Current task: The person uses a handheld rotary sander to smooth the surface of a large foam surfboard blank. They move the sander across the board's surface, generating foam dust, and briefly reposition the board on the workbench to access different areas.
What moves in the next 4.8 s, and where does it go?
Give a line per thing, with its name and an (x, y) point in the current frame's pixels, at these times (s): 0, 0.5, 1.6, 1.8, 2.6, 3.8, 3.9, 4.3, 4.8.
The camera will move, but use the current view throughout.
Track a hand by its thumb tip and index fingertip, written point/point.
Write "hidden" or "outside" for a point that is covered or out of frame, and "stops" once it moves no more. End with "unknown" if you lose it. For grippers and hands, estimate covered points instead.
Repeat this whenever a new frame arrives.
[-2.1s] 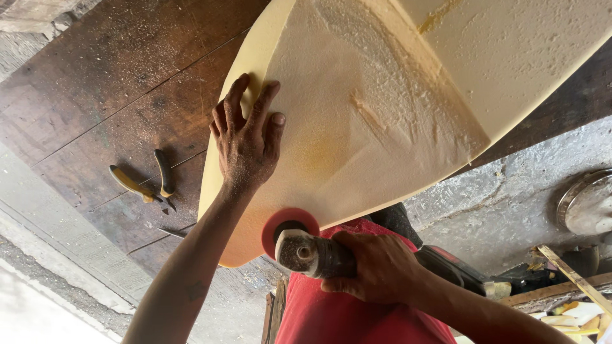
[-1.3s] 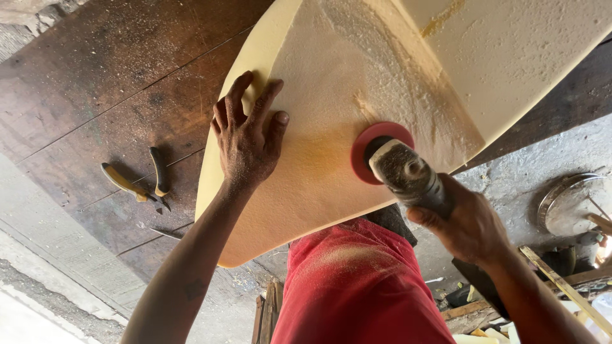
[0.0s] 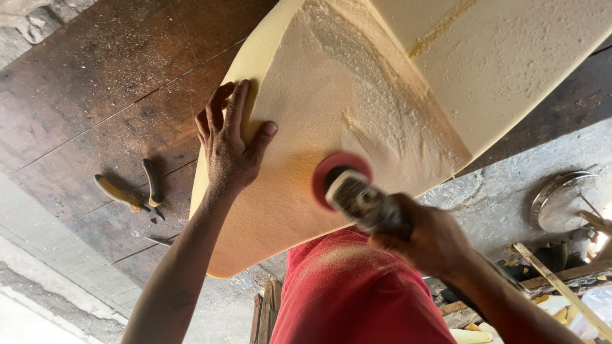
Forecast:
rotary sander with red disc: (358, 199) (336, 211) (350, 188) (366, 168) (364, 152) (330, 234) (325, 237) (395, 193) (353, 229)
left hand: (276, 124)/(244, 83) (270, 120)/(244, 82) (254, 116)/(245, 85) (254, 116)/(245, 85) (248, 114)/(243, 85) (255, 110)/(232, 80) (254, 110)/(232, 79) (252, 108)/(230, 79) (246, 109)/(224, 79)
right hand: (369, 240)/(382, 208) (349, 251)/(359, 211) (360, 227)/(375, 199) (371, 214)/(388, 188) (372, 201)/(385, 174) (346, 270)/(352, 228) (344, 273)/(350, 229) (396, 236)/(409, 210) (365, 267)/(372, 225)

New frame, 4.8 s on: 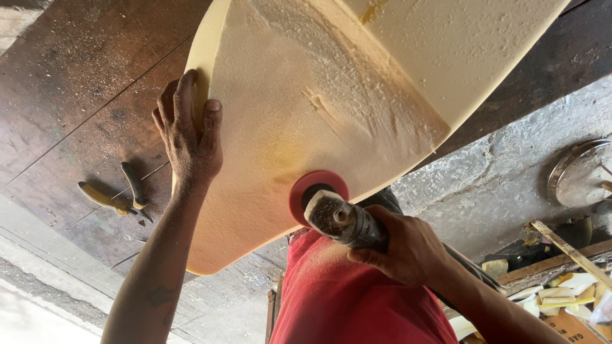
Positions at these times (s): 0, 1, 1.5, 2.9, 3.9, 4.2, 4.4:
rotary sander with red disc: (338, 217) (340, 217) (355, 216) (395, 202) (368, 222) (370, 216) (385, 200)
large yellow foam blank: (342, 96) (337, 97) (329, 98) (314, 101) stops
left hand: (213, 102)/(189, 73) (208, 104)/(181, 76) (205, 101)/(178, 73) (197, 102)/(170, 77) stops
right hand: (351, 254)/(359, 211) (359, 254)/(364, 211) (370, 255)/(378, 216) (405, 244)/(411, 207) (393, 261)/(387, 217) (390, 254)/(388, 210) (401, 242)/(403, 203)

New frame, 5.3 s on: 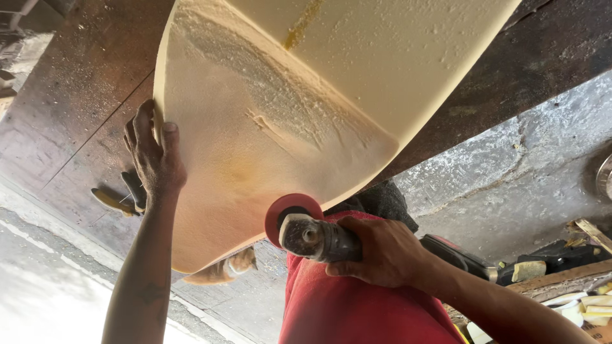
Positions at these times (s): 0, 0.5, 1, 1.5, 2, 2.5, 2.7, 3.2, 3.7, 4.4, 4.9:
rotary sander with red disc: (312, 236) (342, 205) (386, 179) (297, 234) (351, 196) (380, 179) (317, 221) (318, 213) (379, 179) (302, 222) (367, 185)
large yellow foam blank: (292, 107) (292, 108) (292, 108) (294, 107) (296, 108) (296, 109) (298, 107) (300, 109) stops
left hand: (168, 119)/(149, 96) (172, 122)/(153, 101) (172, 123)/(154, 102) (173, 121)/(151, 99) (175, 123)/(153, 101) (175, 124)/(152, 102) (175, 123)/(153, 100) (176, 123)/(153, 100) stops
right hand: (328, 271)/(337, 229) (351, 246)/(367, 203) (388, 224)/(411, 187) (313, 271)/(321, 225) (358, 238)/(372, 197) (378, 228)/(397, 188) (333, 261)/(341, 213) (329, 252)/(341, 207) (381, 222)/(402, 184) (317, 258)/(326, 213) (371, 224)/(389, 187)

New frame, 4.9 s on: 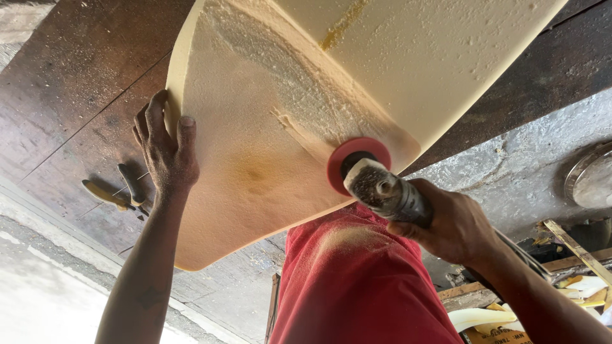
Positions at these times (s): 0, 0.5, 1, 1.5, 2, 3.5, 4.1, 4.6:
rotary sander with red disc: (380, 187) (365, 200) (319, 213) (375, 180) (339, 202) (341, 199) (339, 186) (383, 159)
right hand: (384, 227)/(399, 189) (376, 244)/(384, 201) (334, 252)/(343, 209) (379, 223)/(396, 185) (352, 244)/(363, 204) (352, 239)/(364, 201) (349, 229)/(361, 191) (386, 202)/(410, 167)

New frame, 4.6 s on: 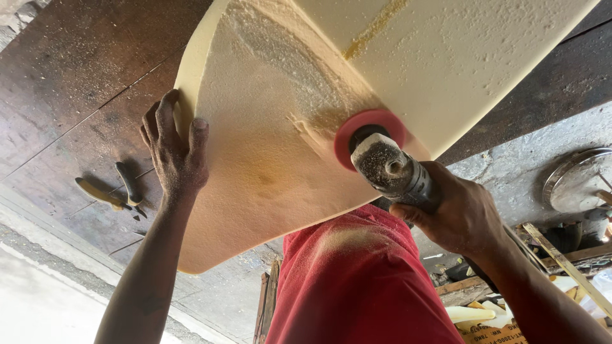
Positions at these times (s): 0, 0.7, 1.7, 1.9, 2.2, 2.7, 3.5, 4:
rotary sander with red disc: (389, 165) (318, 206) (305, 212) (298, 211) (323, 188) (362, 160) (305, 199) (347, 170)
large yellow foam blank: (332, 111) (334, 110) (337, 112) (338, 113) (337, 114) (340, 107) (345, 108) (347, 105)
right hand: (393, 209)/(414, 174) (332, 246)/(342, 203) (321, 250)/(332, 208) (313, 250)/(325, 208) (335, 231)/(348, 190) (376, 201)/(389, 172) (317, 240)/(331, 200) (359, 213)/(375, 180)

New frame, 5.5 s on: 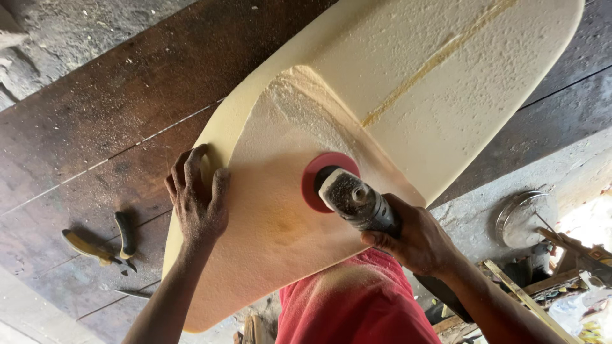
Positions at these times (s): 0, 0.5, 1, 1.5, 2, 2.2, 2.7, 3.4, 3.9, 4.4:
rotary sander with red disc: (352, 198) (381, 243) (401, 272) (332, 273) (350, 256) (370, 245) (323, 265) (350, 247) (361, 249) (315, 256)
large yellow foam blank: (352, 145) (343, 151) (346, 166) (355, 179) (352, 181) (352, 181) (353, 183) stops
left hand: (223, 172)/(203, 148) (266, 89)/(257, 74) (333, 104)/(305, 28) (334, 121)/(307, 60) (312, 119)/(284, 80) (312, 119)/(285, 80) (311, 114)/(293, 74) (308, 115)/(294, 90) (307, 114)/(291, 92) (308, 115)/(293, 97)
right hand: (364, 238)/(373, 213) (391, 286)/(395, 255) (403, 314)/(407, 284) (341, 316)/(347, 273) (359, 297)/(363, 266) (381, 285)/(384, 258) (334, 307)/(343, 268) (356, 292)/(363, 259) (370, 291)/(373, 261) (327, 298)/(335, 260)

